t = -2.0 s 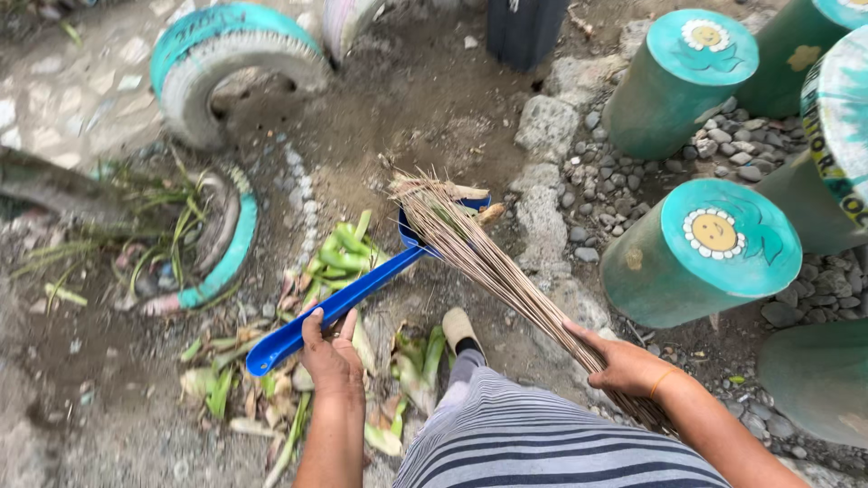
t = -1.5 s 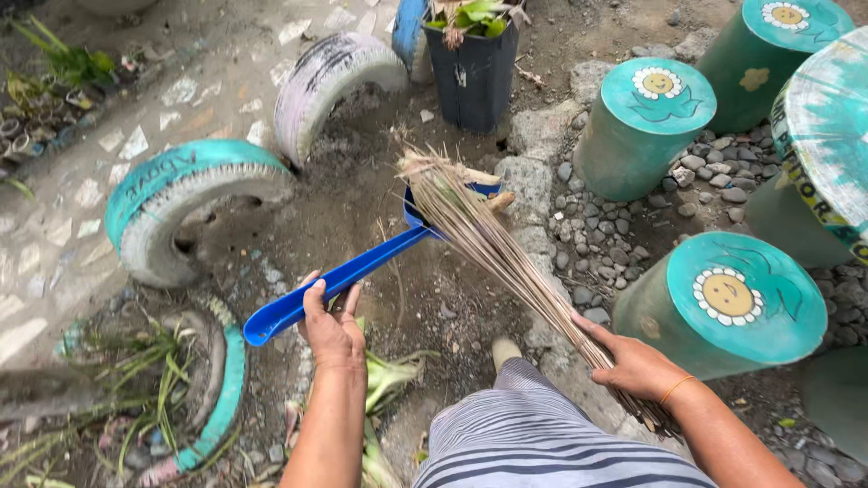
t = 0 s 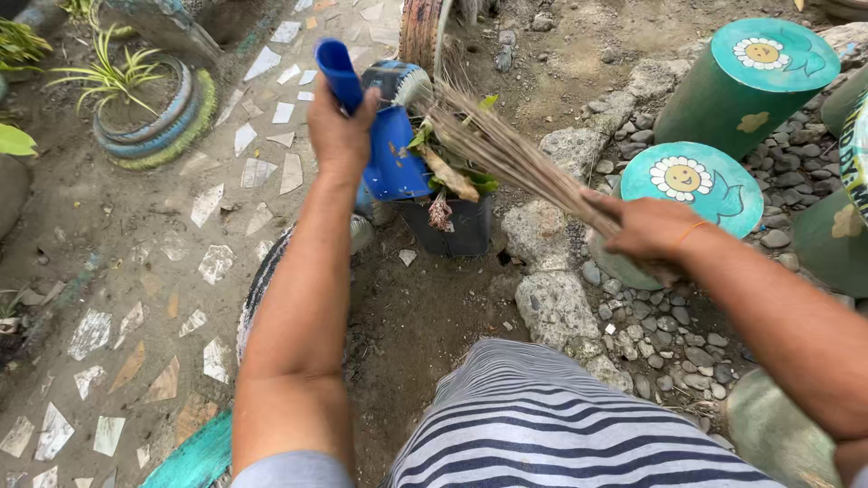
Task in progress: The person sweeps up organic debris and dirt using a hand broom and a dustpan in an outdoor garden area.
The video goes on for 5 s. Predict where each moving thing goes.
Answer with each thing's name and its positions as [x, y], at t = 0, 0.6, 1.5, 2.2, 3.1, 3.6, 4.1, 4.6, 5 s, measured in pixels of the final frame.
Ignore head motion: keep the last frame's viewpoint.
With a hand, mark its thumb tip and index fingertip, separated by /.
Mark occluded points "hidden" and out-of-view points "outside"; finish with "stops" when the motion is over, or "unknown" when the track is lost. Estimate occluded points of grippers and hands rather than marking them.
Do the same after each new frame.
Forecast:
blue long-handled dustpan: [384, 146] [361, 102] [353, 119] [353, 113] [369, 133] [359, 134] [359, 234] [420, 315] [417, 317]
stick hand broom: [536, 169] [561, 89] [509, 86] [484, 99] [600, 150] [661, 171] [606, 255] [557, 277] [554, 275]
dry tan husk piece: hidden [536, 240] [536, 240] [536, 240] [536, 240] [536, 240] [536, 240] [482, 242] [430, 244]
left hand: [376, 97]/[347, 80] outside [338, 26]/[321, 24] [353, 1]/outside [390, 31]/[365, 24] [307, 68]/[285, 50] [214, 250]/[189, 251] [389, 329]/[371, 327] [388, 332]/[372, 336]
right hand: [607, 249]/[584, 191] [615, 77]/[619, 78] [540, 72]/[547, 70] [508, 96]/[512, 93] [670, 208]/[672, 145] [722, 262]/[748, 217] [640, 296]/[646, 264] [592, 318]/[588, 292] [580, 305]/[577, 276]

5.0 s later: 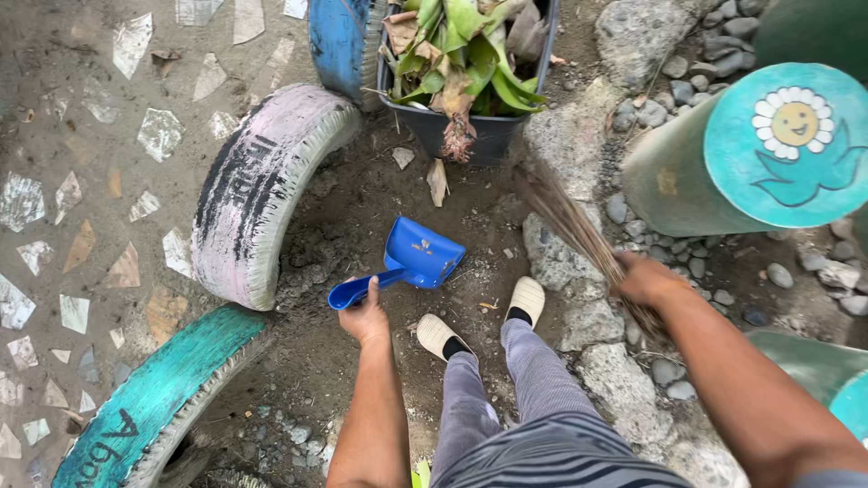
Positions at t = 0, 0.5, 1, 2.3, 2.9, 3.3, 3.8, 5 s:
blue long-handled dustpan: [410, 263] [395, 247] [390, 252] [367, 417] outside outside outside outside
stick hand broom: [586, 244] [520, 281] [474, 246] [460, 278] [432, 416] outside outside outside
dry tan husk piece: [437, 180] [399, 192] [379, 206] [366, 416] outside outside outside outside
left hand: [374, 280]/[355, 280] [387, 246]/[366, 246] [383, 259]/[366, 256] [397, 465]/[378, 476] outside outside outside outside
right hand: [610, 292]/[614, 250] [547, 322]/[541, 282] [524, 271]/[513, 259] [543, 259]/[510, 227] [476, 379]/[427, 367] [467, 486]/[428, 465] outside outside

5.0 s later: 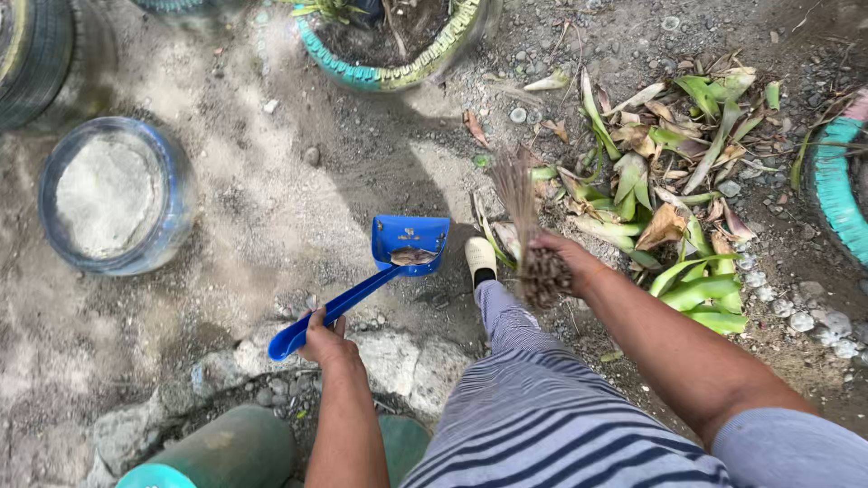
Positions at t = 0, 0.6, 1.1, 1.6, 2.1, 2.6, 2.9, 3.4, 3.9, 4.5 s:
blue long-handled dustpan: [399, 263] [397, 155] [424, 85] [442, 50] [470, 34] [474, 39] [480, 39] [473, 44] [468, 43] [467, 33]
stick hand broom: [526, 230] [497, 133] [527, 111] [524, 90] [563, 80] [564, 64] outside [581, 54] [507, 92] [523, 106]
dry tan husk piece: [411, 255] [408, 153] [434, 88] [446, 53] hidden hidden hidden hidden hidden hidden
pale green leaf strip: [548, 81] [548, 81] [548, 81] [548, 81] [510, 81] [499, 121] [505, 117] [502, 119] hidden hidden
left hand: [321, 309]/[308, 308] [324, 195]/[307, 187] [363, 91]/[352, 84] [419, 57]/[410, 48] [436, 43]/[428, 31] [432, 47]/[421, 42] [435, 52]/[424, 47] [441, 57]/[430, 48] [441, 60]/[432, 48] [436, 45]/[430, 33]
right hand: [532, 243]/[529, 228] [517, 143]/[498, 150] [543, 136]/[533, 136] [499, 110]/[532, 104] [560, 118]/[582, 105] [578, 91]/[585, 93] [613, 12]/[635, 2] [605, 70]/[607, 63] [508, 122]/[527, 110] [519, 129]/[537, 127]

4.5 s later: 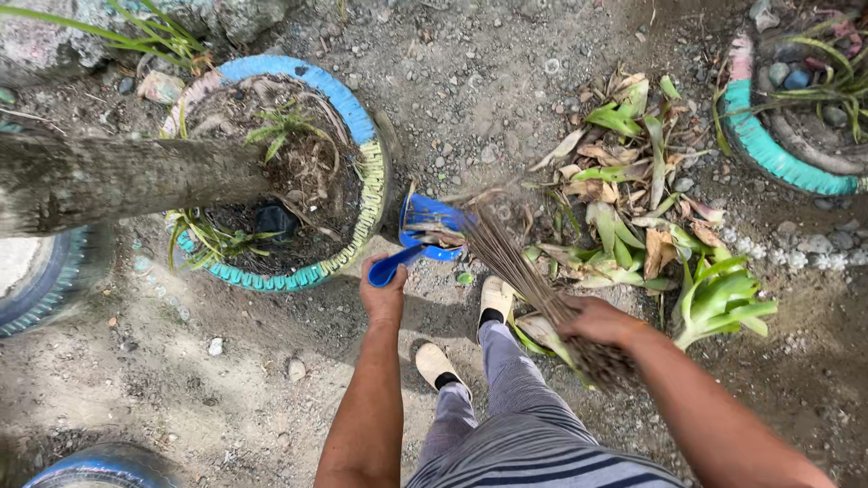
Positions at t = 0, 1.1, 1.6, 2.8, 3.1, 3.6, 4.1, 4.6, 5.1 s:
blue long-handled dustpan: [425, 236] [417, 228] [478, 235] outside outside outside outside outside outside
stick hand broom: [536, 291] [487, 292] [524, 338] outside outside outside outside outside outside
left hand: [403, 266]/[388, 256] [410, 249]/[398, 240] [437, 259]/[429, 246] outside outside outside outside outside outside
right hand: [560, 333]/[556, 298] [495, 351]/[505, 316] [503, 436]/[537, 380] outside outside outside outside outside outside

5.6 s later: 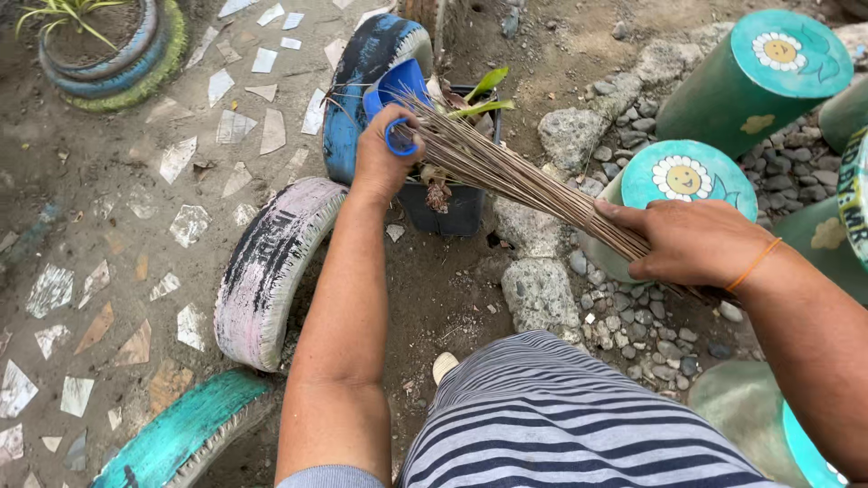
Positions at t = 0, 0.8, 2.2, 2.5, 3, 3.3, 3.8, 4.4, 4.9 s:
blue long-handled dustpan: [395, 98] [422, 100] [499, 21] [499, 76] [459, 117] [427, 94] [420, 110] [429, 73] [450, 43]
stick hand broom: [549, 194] [577, 195] [567, 219] [662, 212] [659, 196] [560, 166] [667, 75] [616, 106] [573, 70]
left hand: [418, 140]/[414, 128] [482, 142]/[486, 110] [590, 53]/[578, 23] [517, 102]/[514, 89] [455, 96]/[445, 87] [484, 86]/[480, 62] [406, 51]/[396, 39] [306, 54]/[282, 41] [320, 7]/outside
right hand: [634, 270]/[594, 204] [655, 263]/[621, 203] [625, 277]/[606, 227] [729, 272]/[697, 218] [731, 257]/[698, 194] [604, 209]/[592, 192] [737, 132]/[708, 57] [644, 149]/[649, 139] [601, 104]/[601, 97]

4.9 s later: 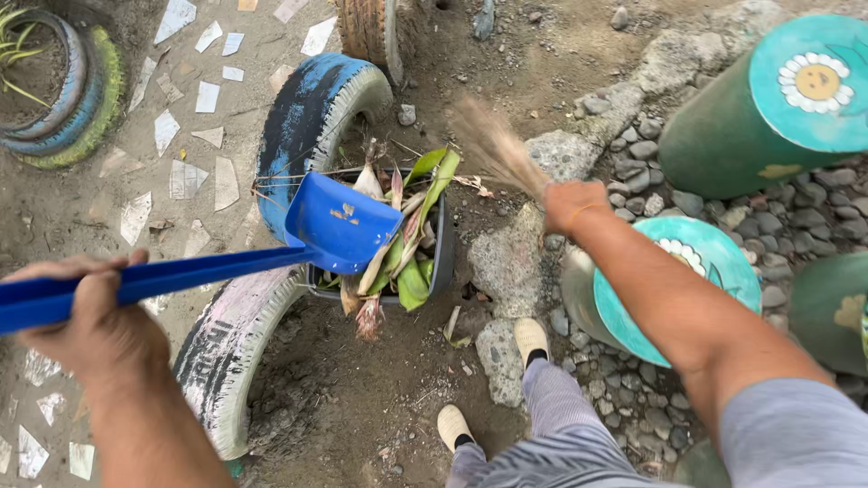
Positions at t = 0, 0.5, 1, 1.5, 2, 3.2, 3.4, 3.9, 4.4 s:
blue long-handled dustpan: [323, 236] [325, 215] [316, 203] [319, 227] [323, 252] [389, 453] [395, 448] [386, 402] [391, 385]
stick hand broom: [522, 174] [490, 131] [674, 43] [476, 188] [512, 299] [515, 398] [496, 428] [525, 274] [506, 296]
left hand: [109, 278]/[83, 278] [138, 288]/[118, 286] [125, 283]/[101, 282] unknown
right hand: [555, 222]/[558, 206] [524, 178]/[528, 171] [657, 113]/[671, 109] [494, 206]/[500, 207] [547, 346]/[540, 317] [537, 456]/[537, 419] [528, 469]/[524, 430] [545, 315]/[549, 294] [532, 338]/[536, 319]

